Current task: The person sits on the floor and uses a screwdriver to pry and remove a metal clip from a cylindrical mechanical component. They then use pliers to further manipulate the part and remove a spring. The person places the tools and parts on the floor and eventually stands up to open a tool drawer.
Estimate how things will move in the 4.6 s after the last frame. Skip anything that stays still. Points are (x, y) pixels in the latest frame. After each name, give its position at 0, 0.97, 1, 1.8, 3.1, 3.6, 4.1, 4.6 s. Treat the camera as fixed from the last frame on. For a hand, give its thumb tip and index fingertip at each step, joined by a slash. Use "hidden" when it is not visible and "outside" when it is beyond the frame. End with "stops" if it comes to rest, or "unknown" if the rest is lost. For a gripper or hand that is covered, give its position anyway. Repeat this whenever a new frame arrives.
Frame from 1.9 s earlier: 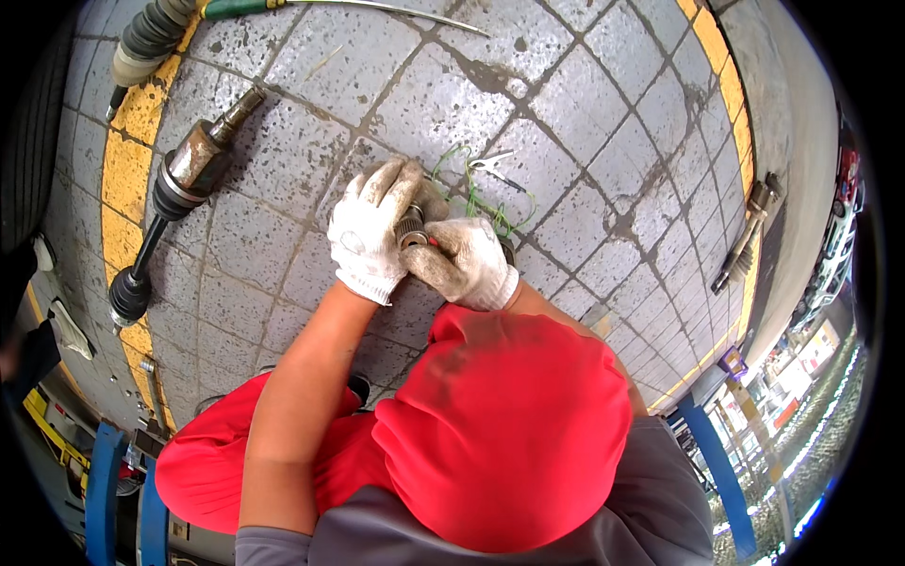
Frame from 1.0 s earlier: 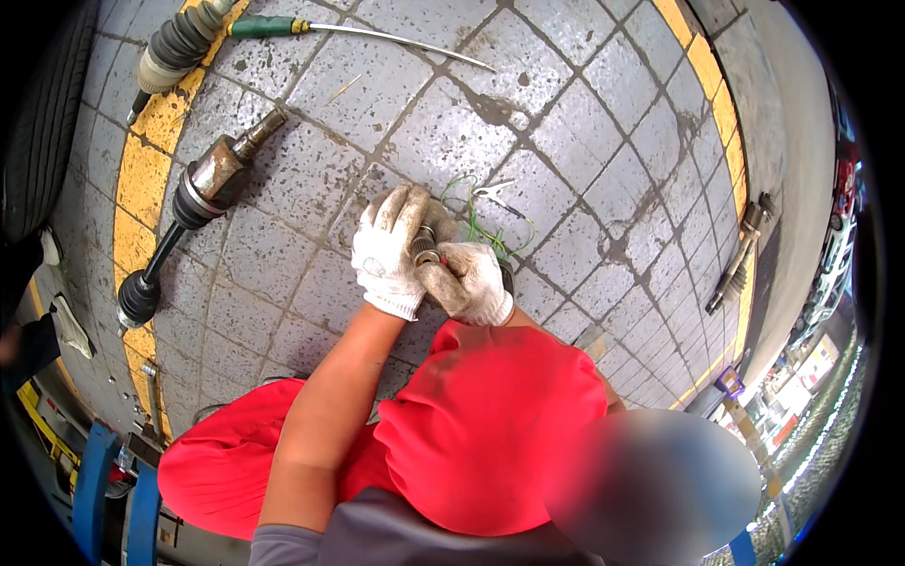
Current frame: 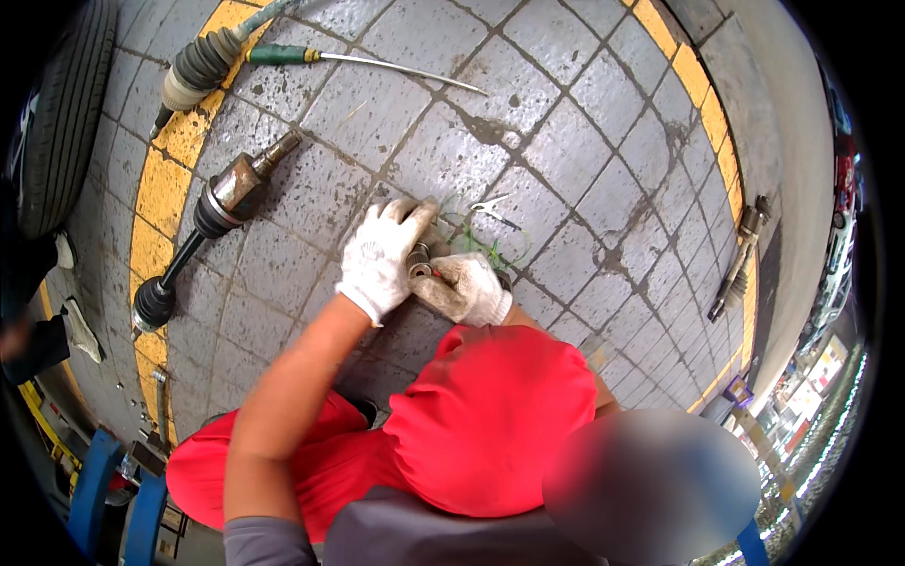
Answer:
cylindrical metal CV joint housing: (426, 255) (425, 243) (426, 243) (420, 229) (419, 234) (389, 263) (350, 294) (340, 300)
long green-handled screwdriver: (361, 59) (361, 59) (361, 59) (361, 59) (361, 59) (362, 53) (352, 116) (383, 147)
small red-handled pick tool: (437, 275) (437, 265) (438, 265) (435, 254) (495, 207) (525, 174) stops
left hand: (418, 251)/(433, 207) (422, 249)/(425, 203) (422, 248)/(425, 203) (423, 282)/(405, 248) (418, 266)/(413, 221) (371, 213)/(374, 203) (350, 249)/(360, 248) (332, 261)/(330, 247)
right hand: (414, 286)/(434, 288) (417, 281)/(447, 278) (418, 280)/(448, 277) (427, 276)/(438, 262) (491, 220)/(494, 216) (462, 90)/(466, 59) (417, 190)/(392, 180) (395, 134)/(384, 140)

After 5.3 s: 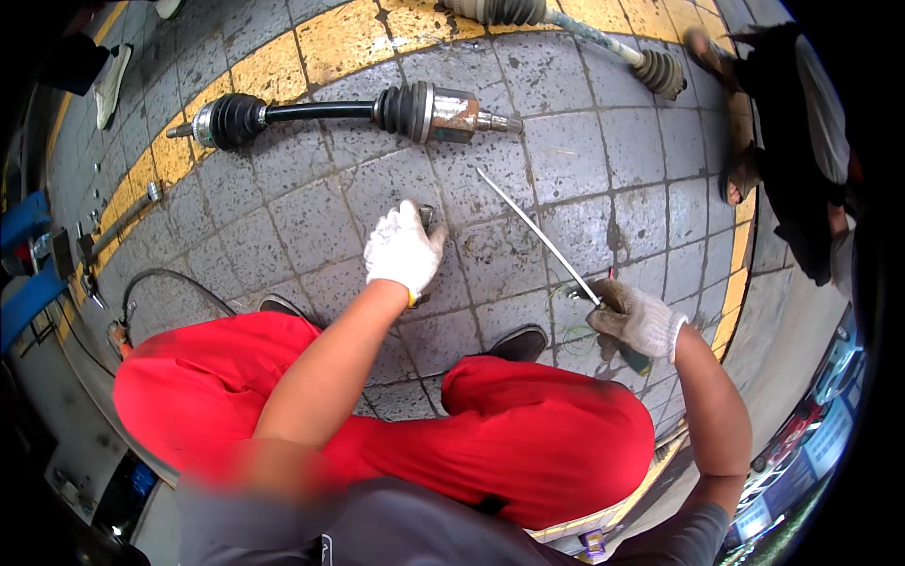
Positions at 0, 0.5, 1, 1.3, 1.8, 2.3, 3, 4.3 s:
cylindrical metal CV joint housing: (426, 226) (437, 221) (436, 216) (436, 218) (439, 220) (446, 220) (421, 281) (446, 220)
long green-handled screwdriver: (568, 269) (467, 283) (515, 310) (483, 288) (441, 280) (425, 277) (353, 198) (503, 269)
left hand: (442, 227)/(411, 215) (444, 225)/(417, 223) (448, 212)/(415, 218) (450, 206)/(417, 221) (451, 206)/(422, 222) (458, 207)/(430, 222) (472, 214)/(448, 223) (463, 213)/(432, 223)
right hand: (591, 322)/(586, 294) (610, 384)/(603, 296) (590, 373)/(580, 320) (582, 362)/(568, 319) (581, 373)/(571, 327) (584, 373)/(578, 334) (532, 310)/(541, 282) (589, 381)/(580, 342)

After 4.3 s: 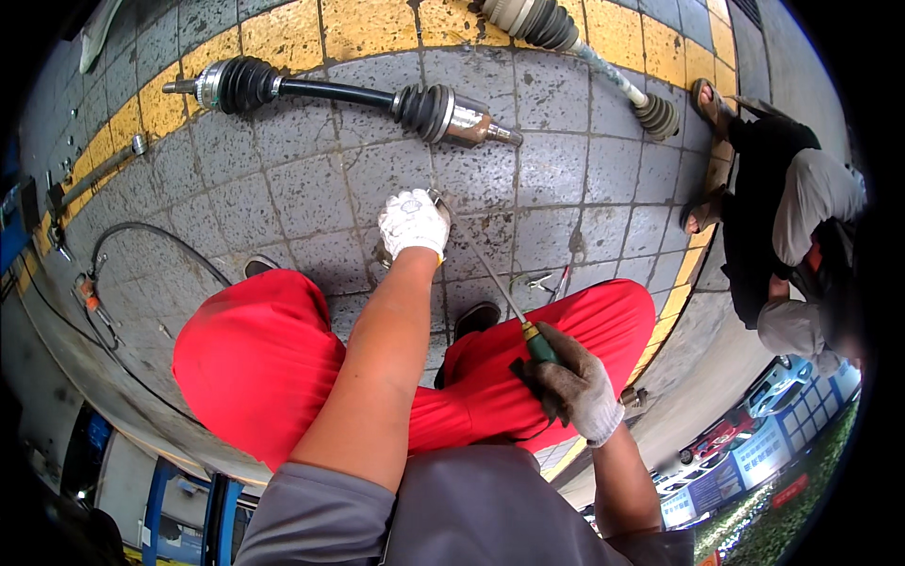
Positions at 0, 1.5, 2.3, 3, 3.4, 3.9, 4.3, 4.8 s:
right hand: (543, 367)/(538, 334) (518, 383)/(526, 337) (534, 366)/(531, 336) (541, 359)/(540, 325) (526, 365)/(527, 325) (526, 358)/(527, 315) (534, 360)/(533, 315) (536, 358)/(534, 319)

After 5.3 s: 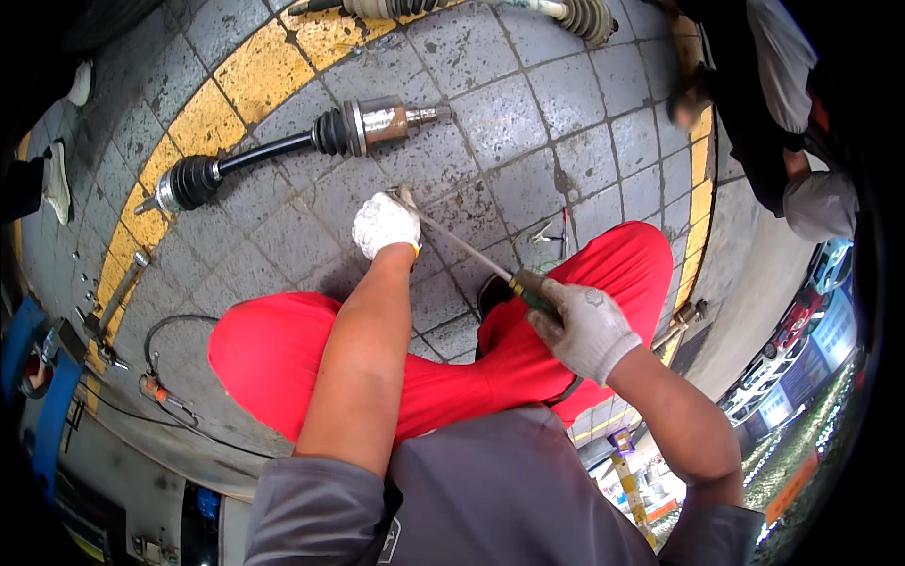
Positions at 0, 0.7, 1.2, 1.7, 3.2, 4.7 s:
cylindrical metal CV joint housing: (394, 198) (396, 197) (394, 245) (382, 246) (458, 247) (447, 265)
long green-handled screwdriver: (498, 270) (493, 273) (506, 260) (534, 248) (584, 348) (497, 296)
left hand: (405, 186)/(386, 210) (406, 185)/(388, 210) (404, 188)/(380, 203) (402, 191)/(370, 198) (436, 205)/(438, 228) (439, 235)/(419, 229)
right hand: (535, 313)/(526, 278) (532, 318)/(525, 282) (542, 339)/(539, 279) (591, 334)/(580, 265) (587, 436)/(617, 402) (544, 362)/(544, 326)

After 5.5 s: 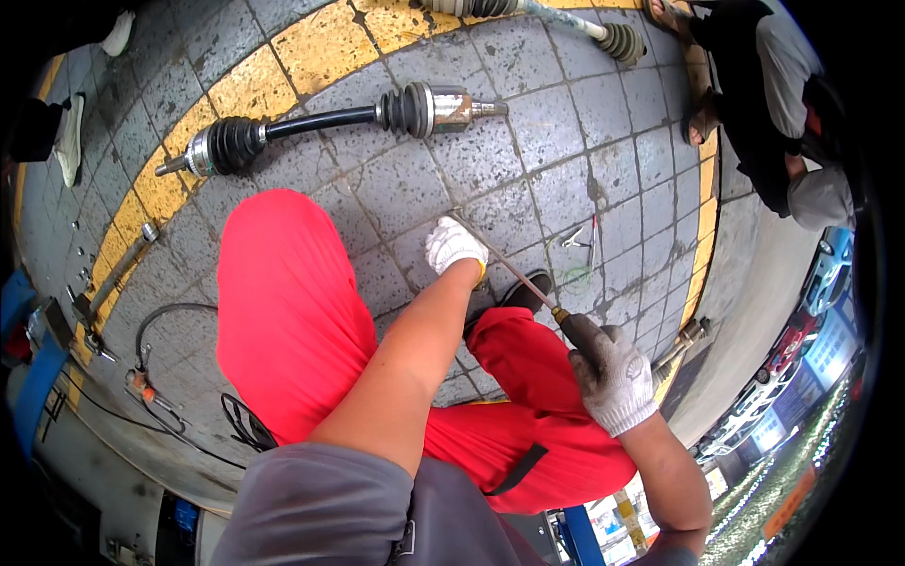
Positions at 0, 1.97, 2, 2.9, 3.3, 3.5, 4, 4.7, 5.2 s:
cylindrical metal CV joint housing: (477, 269) (458, 220) (458, 215) (478, 261) (486, 281) (485, 283) (481, 288) (477, 294) (471, 272)
long green-handled screwdriver: (534, 289) (518, 301) (523, 300) (525, 269) (543, 287) (531, 284) (530, 289) (524, 314) (570, 327)
left hand: (474, 234)/(448, 232) (471, 222)/(454, 226) (471, 219)/(453, 223) (467, 219)/(455, 232) (468, 231)/(454, 230) (466, 234)/(451, 232) (463, 220)/(450, 225) (481, 231)/(457, 233) (477, 231)/(454, 214)
right hand: (576, 361)/(578, 320) (561, 357)/(551, 306) (561, 357)/(551, 303) (563, 337)/(550, 290) (571, 319)/(554, 284) (569, 341)/(554, 293) (557, 329)/(544, 289) (568, 362)/(568, 331) (591, 388)/(590, 367)

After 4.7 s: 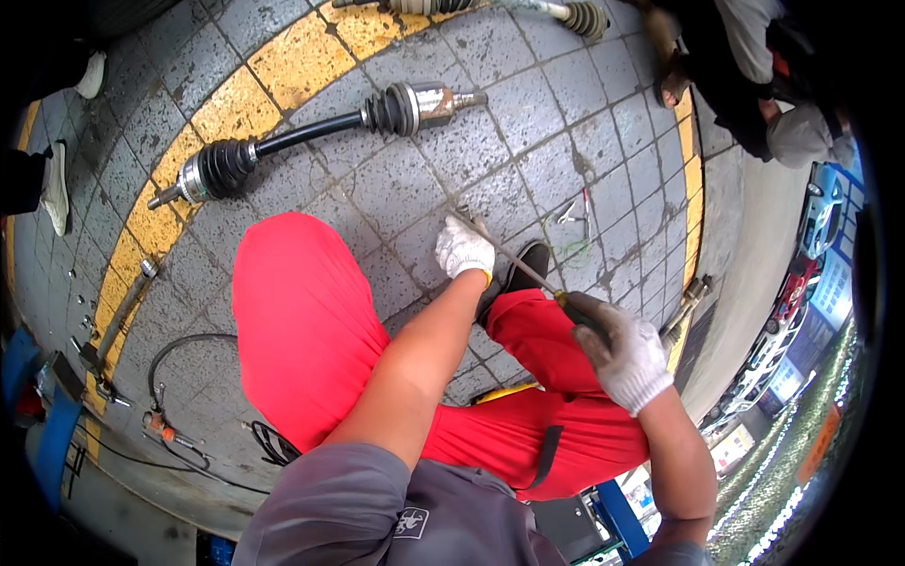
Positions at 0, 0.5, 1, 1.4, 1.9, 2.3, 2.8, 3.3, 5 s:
cylindrical metal CV joint housing: (484, 283) (475, 262) (499, 228) (509, 224) (521, 234) (527, 252) (528, 267) (515, 288) (497, 297)
long green-handled screwdriver: (540, 280) (582, 296) (586, 309) (579, 301) (559, 252) (496, 201) stops
left hand: (479, 221)/(456, 226) (475, 221)/(450, 208) (511, 235)/(505, 214) (519, 230)/(520, 209) (540, 241)/(526, 222) (554, 243)/(522, 237) (521, 277)/(509, 261) (512, 298)/(501, 282) (496, 302)/(487, 295)
right hand: (586, 330)/(581, 301) (610, 356)/(606, 337) (607, 381)/(602, 364) (593, 370)/(588, 350) (561, 318)/(561, 300) (545, 264)/(549, 239) (527, 282)/(541, 269) (513, 300)/(529, 293) (502, 297)/(509, 300)

